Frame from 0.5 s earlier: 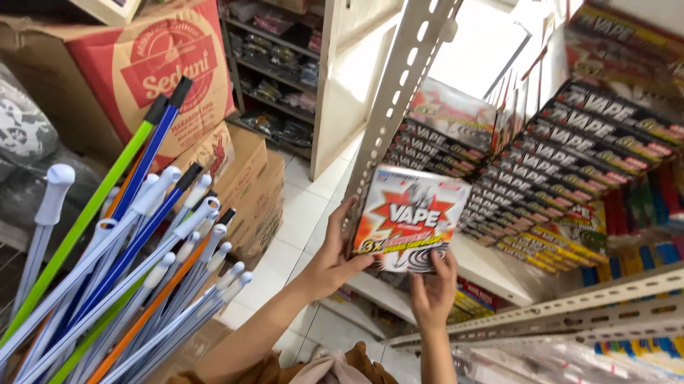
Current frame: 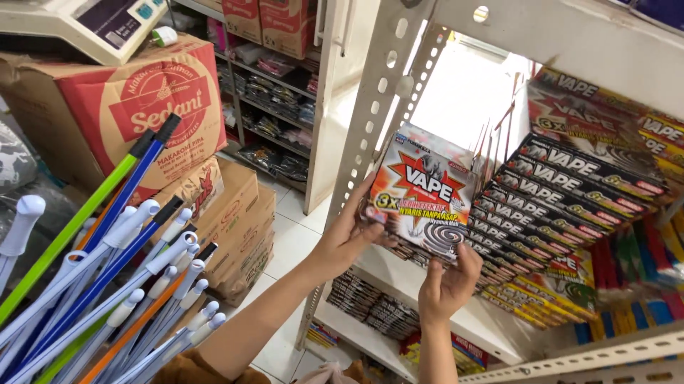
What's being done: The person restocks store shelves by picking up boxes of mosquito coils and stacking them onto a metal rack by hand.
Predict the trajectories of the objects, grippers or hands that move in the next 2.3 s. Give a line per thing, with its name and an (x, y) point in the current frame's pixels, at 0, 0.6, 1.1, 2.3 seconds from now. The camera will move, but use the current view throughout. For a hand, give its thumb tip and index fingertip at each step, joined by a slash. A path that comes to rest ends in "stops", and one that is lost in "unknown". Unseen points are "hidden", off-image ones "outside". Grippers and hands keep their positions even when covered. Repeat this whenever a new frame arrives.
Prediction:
white and red VAPE mosquito coil box: (423, 193) (430, 158) (430, 156) hidden
left hand: (383, 227)/(376, 176) (408, 186)/(415, 153) (375, 278)/(382, 250) outside
right hand: (438, 257)/(459, 245) (430, 223)/(449, 210) (375, 281)/(380, 264) outside

